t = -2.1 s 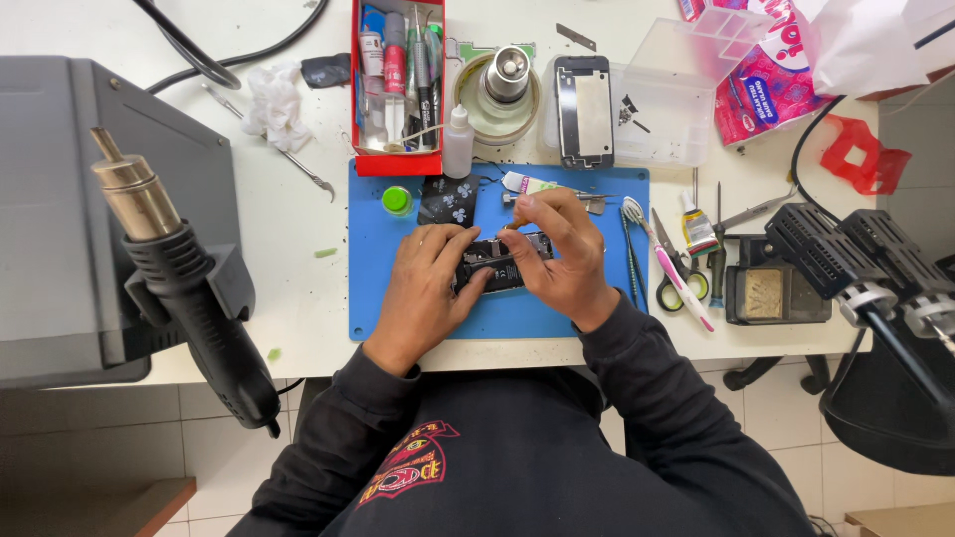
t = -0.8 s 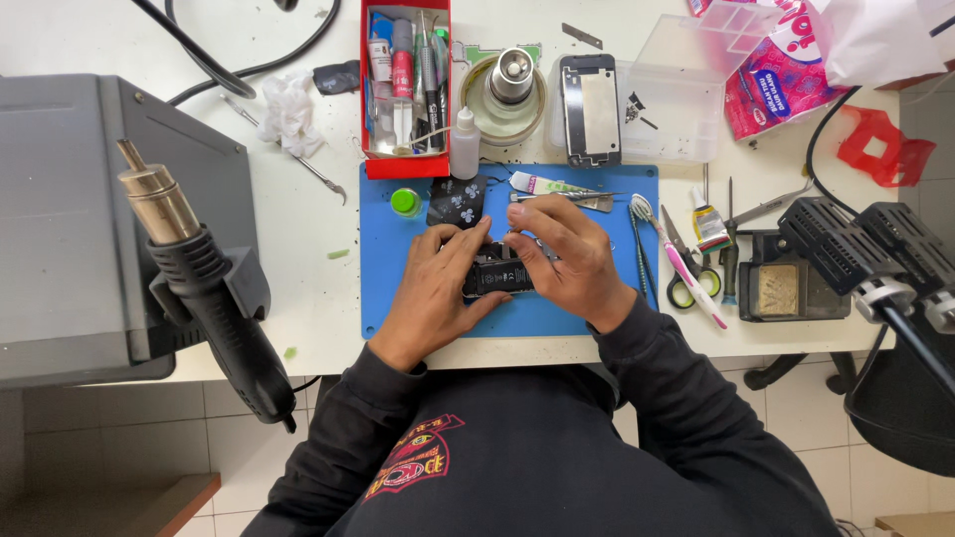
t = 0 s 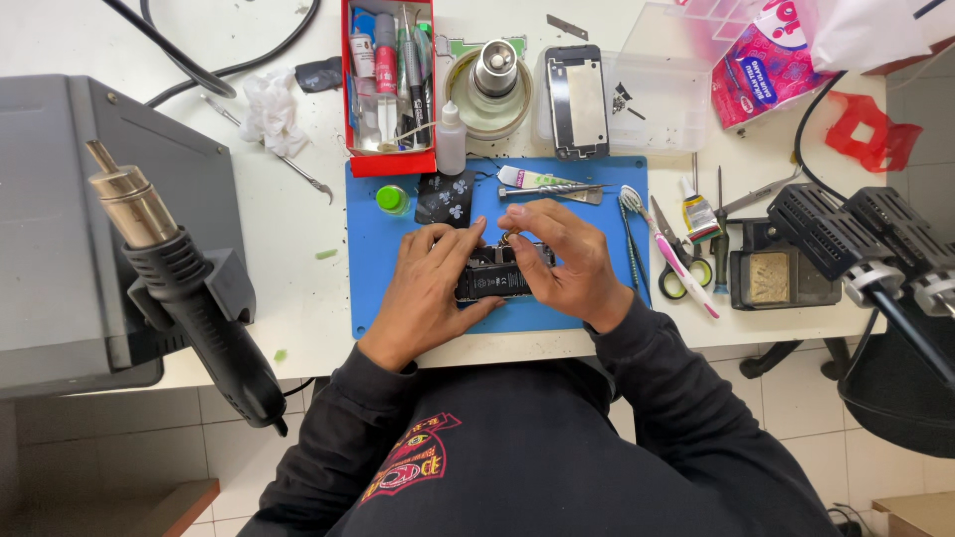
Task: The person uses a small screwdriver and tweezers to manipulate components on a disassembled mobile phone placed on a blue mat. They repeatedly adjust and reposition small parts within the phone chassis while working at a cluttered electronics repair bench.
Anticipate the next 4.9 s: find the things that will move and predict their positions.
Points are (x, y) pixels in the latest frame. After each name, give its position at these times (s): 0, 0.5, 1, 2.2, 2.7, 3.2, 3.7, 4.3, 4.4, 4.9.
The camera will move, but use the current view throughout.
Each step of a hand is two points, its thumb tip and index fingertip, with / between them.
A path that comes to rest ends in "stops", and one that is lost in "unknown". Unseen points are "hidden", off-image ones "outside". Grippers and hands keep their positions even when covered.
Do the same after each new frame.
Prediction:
gold precision screwdriver: (510, 231) (518, 229) (513, 249) (511, 245) (512, 241) (512, 234) (518, 231) (537, 214) stops
left hand: (496, 298)/(486, 220) (498, 296)/(486, 220) (497, 293)/(486, 225) (496, 289)/(487, 226) (496, 289)/(486, 224) (494, 284)/(487, 224) (494, 285)/(488, 228) (497, 255)/(494, 242) (495, 252)/(493, 247) (492, 250)/(488, 251)
right hand: (513, 235)/(505, 206) (513, 235)/(513, 201) (508, 251)/(507, 224) (505, 247)/(505, 217) (500, 250)/(504, 216) (513, 238)/(516, 203) (512, 240)/(522, 201) (538, 217)/(570, 166) (537, 218)/(569, 167) (542, 214)/(579, 161)

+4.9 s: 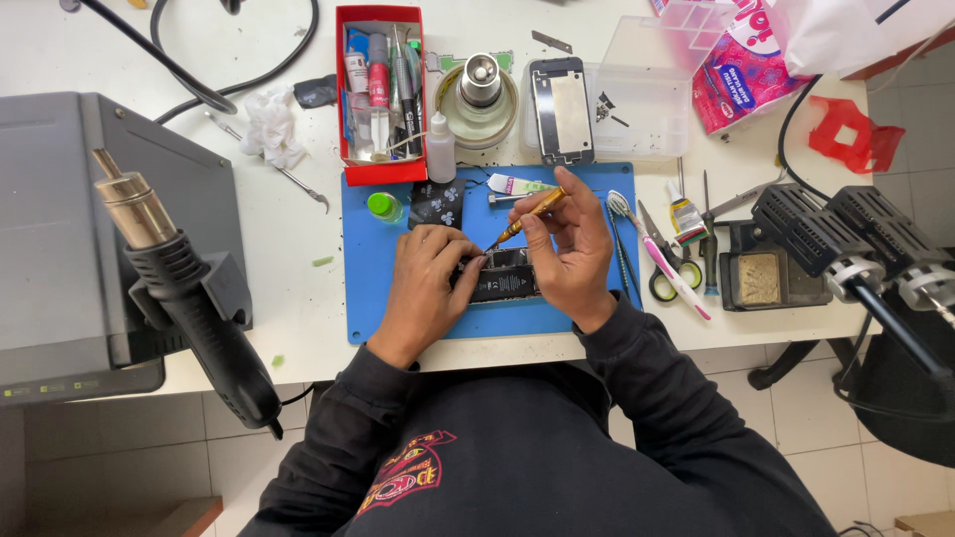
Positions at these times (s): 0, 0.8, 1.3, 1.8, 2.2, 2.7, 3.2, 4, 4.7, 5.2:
gold precision screwdriver: (527, 218) (540, 205) (539, 206) (535, 207) (542, 205) (544, 208) (546, 209) (518, 228) (511, 230) (505, 230)
left hand: (482, 256)/(479, 257) (473, 235)/(475, 229) (483, 238)/(481, 242) (473, 234)/(476, 230) (474, 229)/(471, 228) (475, 233)/(470, 235) (480, 220)/(478, 214) (496, 295)/(479, 231) (498, 301)/(474, 230) (499, 303)/(474, 234)
right hand: (527, 218)/(560, 166) (542, 208)/(579, 159) (540, 208)/(581, 161) (537, 207)/(580, 158) (544, 205)/(587, 158) (543, 206)/(585, 159) (545, 207)/(588, 161) (510, 234)/(539, 186) (499, 239)/(525, 192) (495, 239)/(515, 196)

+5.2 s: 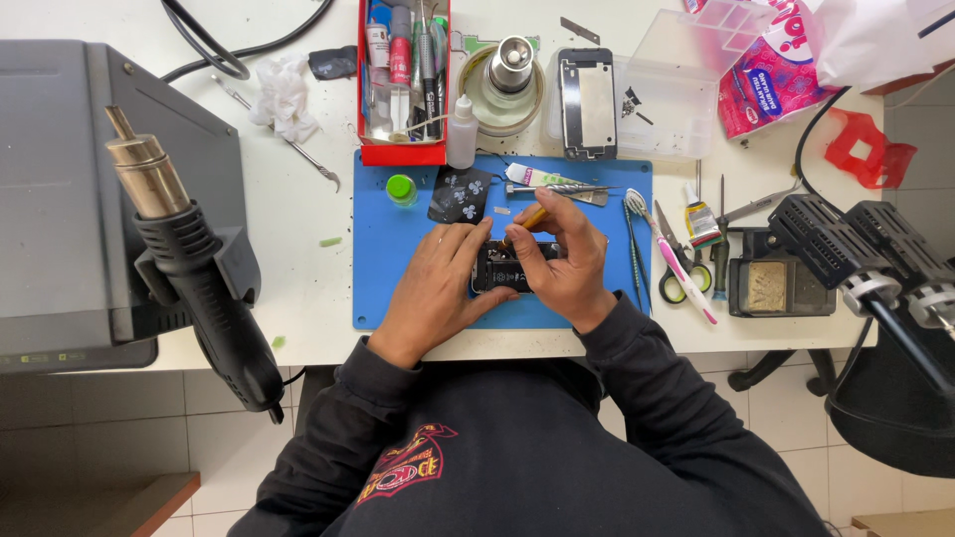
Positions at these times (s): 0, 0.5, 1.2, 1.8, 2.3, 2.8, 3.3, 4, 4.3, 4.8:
gold precision screwdriver: (527, 221) (517, 232) (501, 250) (501, 250) (507, 246) (496, 245) (500, 248) (508, 241) (513, 239) (517, 234)
left hand: (511, 294)/(492, 222) (511, 290)/(494, 220) (509, 281)/(500, 226) (503, 274)/(500, 232) stops
right hand: (515, 229)/(541, 186) (486, 250)/(488, 232) (500, 258)/(493, 235) (505, 250)/(488, 230) (509, 248)/(496, 221) (495, 252)/(483, 224) (502, 251)/(491, 222) (499, 249)/(504, 206) (502, 249)/(505, 209) (504, 251)/(512, 200)

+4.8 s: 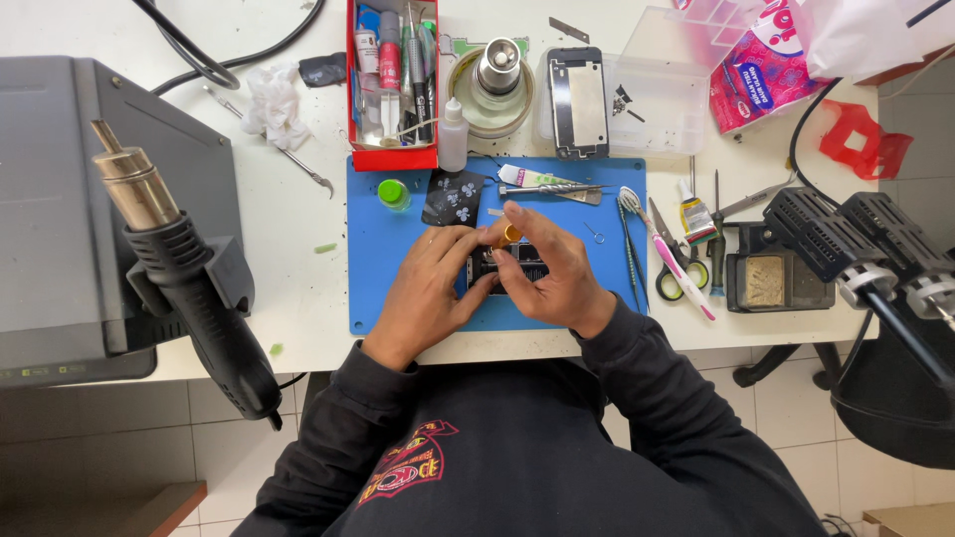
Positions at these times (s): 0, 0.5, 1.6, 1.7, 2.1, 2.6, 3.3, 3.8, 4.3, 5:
gold precision screwdriver: (509, 236) (508, 237) (514, 224) (515, 225) (527, 217) (538, 210) (555, 198) (565, 190) (563, 192) (490, 225)
teal metal tweezers: (633, 261) (633, 261) (633, 261) (633, 261) (633, 261) (633, 261) (633, 261) (633, 261) (633, 261) (632, 239)
left hand: (495, 274)/(490, 235) (495, 275)/(490, 236) (495, 272)/(489, 232) (495, 274)/(489, 232) (489, 267)/(487, 231) (488, 256)/(488, 244) (492, 229)/(491, 228) (501, 215)/(500, 213) (498, 216)/(498, 211) (512, 222)/(518, 206)
right hand: (497, 252)/(502, 202) (490, 255)/(499, 205) (501, 241)/(513, 189) (503, 242)/(516, 189) (523, 224)/(551, 168) (537, 212)/(573, 155) (553, 198)/(594, 146) (559, 191)/(599, 140) (558, 193)/(597, 142) (614, 240)/(635, 221)

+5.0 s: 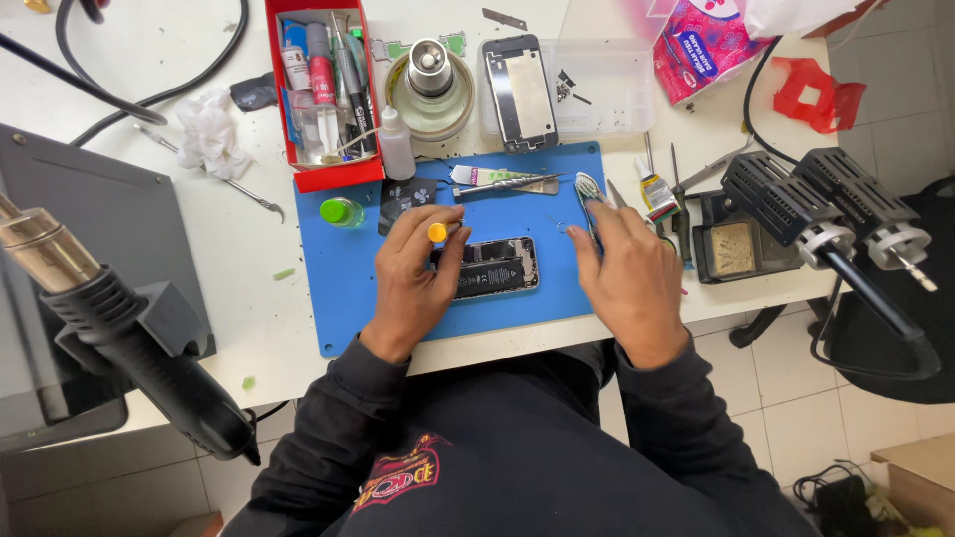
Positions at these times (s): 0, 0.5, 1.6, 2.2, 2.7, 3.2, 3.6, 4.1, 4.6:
gold precision screwdriver: (440, 233) (511, 263) (400, 249) (402, 251) (407, 251) (487, 242) (487, 241) stops
teal metal tweezers: (591, 225) (590, 223) (520, 220) (517, 223) (529, 226) (617, 223) (647, 193) (620, 167) (607, 173)
tiny silver metal bracket: (454, 215) (454, 215) (454, 215) (454, 216) (463, 214) (550, 191) (581, 141) (579, 109) (577, 116)
left hand: (463, 226)/(465, 210) (525, 251)/(536, 232) (424, 239)/(425, 227) (427, 243)/(428, 226) (431, 244)/(433, 230) (508, 231)/(516, 213) (509, 228)/(517, 211) (505, 229)/(511, 211) (503, 229)/(509, 211)
right hand: (572, 230)/(591, 207) (589, 248)/(603, 230) (498, 219)/(502, 209) (496, 222)/(502, 215) (504, 218)/(503, 214) (585, 208)/(594, 208) (634, 171)/(637, 176) (603, 147)/(611, 149) (587, 153)/(598, 151)

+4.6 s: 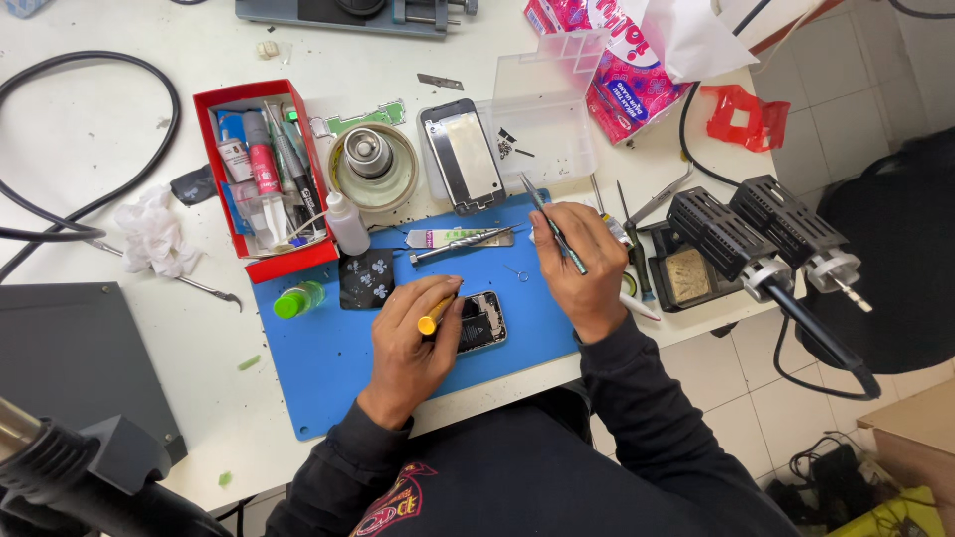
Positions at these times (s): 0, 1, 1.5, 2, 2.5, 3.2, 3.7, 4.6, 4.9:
gold precision screwdriver: (437, 313) (435, 310) (438, 311) (441, 312) (441, 313) (420, 307) (381, 308) (417, 302) (413, 285)
teal metal tweezers: (555, 227) (555, 227) (582, 228) (587, 214) (576, 196) (555, 268) (515, 278) (500, 268) (524, 285)
tiny silver metal bracket: (519, 175) (518, 176) (544, 173) (555, 160) (546, 148) stops
left hand: (460, 298)/(462, 282) (458, 296)/(461, 280) (459, 297)/(464, 280) (463, 297)/(466, 283) (464, 298)/(466, 282) (446, 296)/(450, 280) (403, 309)/(407, 290) (435, 312)/(437, 286) (413, 308)/(424, 282)
right hand: (533, 213)/(542, 210) (531, 211)/(540, 209) (558, 211)/(569, 211) (566, 198)/(574, 195) (555, 182)/(564, 177) (528, 261)/(537, 256) (501, 286)/(507, 272) (498, 296)/(511, 276) (511, 287)/(527, 278)

